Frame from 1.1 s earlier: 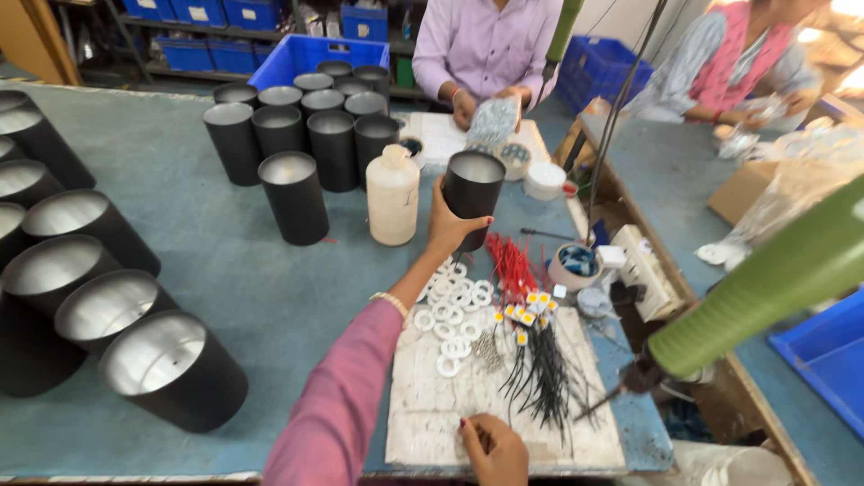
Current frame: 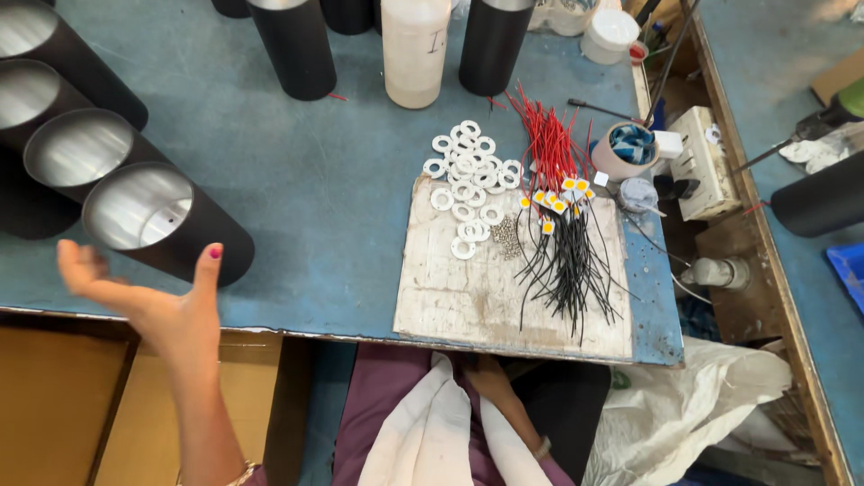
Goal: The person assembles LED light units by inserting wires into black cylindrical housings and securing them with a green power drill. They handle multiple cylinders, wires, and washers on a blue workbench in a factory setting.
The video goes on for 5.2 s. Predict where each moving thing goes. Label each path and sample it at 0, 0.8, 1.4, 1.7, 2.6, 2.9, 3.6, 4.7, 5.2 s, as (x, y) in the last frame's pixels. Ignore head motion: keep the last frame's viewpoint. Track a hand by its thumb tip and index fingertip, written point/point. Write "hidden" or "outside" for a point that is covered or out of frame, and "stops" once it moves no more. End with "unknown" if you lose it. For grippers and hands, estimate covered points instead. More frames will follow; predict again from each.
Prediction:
black cylindrical housing: (169, 225) (322, 283) (512, 367) (513, 349) (522, 300) (519, 301) (510, 307) (515, 294) (515, 294)
left hand: (221, 254)/(70, 251) (372, 331)/(324, 273) (510, 398)/(472, 312) (493, 409)/(478, 293) unknown
right hand: (444, 345)/(464, 318) (461, 396)/(456, 365) (493, 403)/(516, 359) (492, 402)/(506, 354) (471, 336)/(541, 304) (468, 337)/(540, 305) (470, 351)/(516, 315) (561, 272)/(565, 256) (563, 250)/(572, 263)

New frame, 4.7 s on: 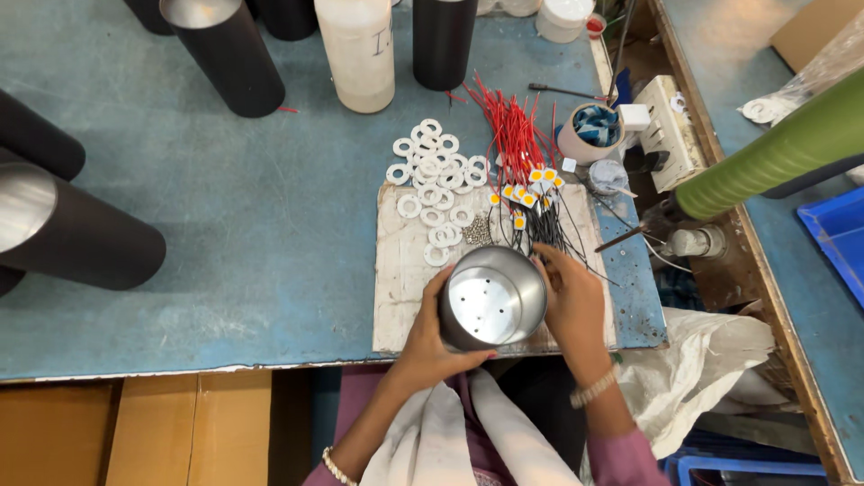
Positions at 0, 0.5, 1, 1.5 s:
yellow LED chip with red and black wires: (520, 220) (523, 223) (563, 255) (388, 367)
left hand: (493, 358)/(448, 267) (488, 359)/(456, 264) (526, 340)/(517, 258) (378, 365)/(384, 361)
right hand: (538, 269)/(541, 251) (537, 245)/(549, 257) (637, 320)/(651, 314) (456, 434)/(450, 432)

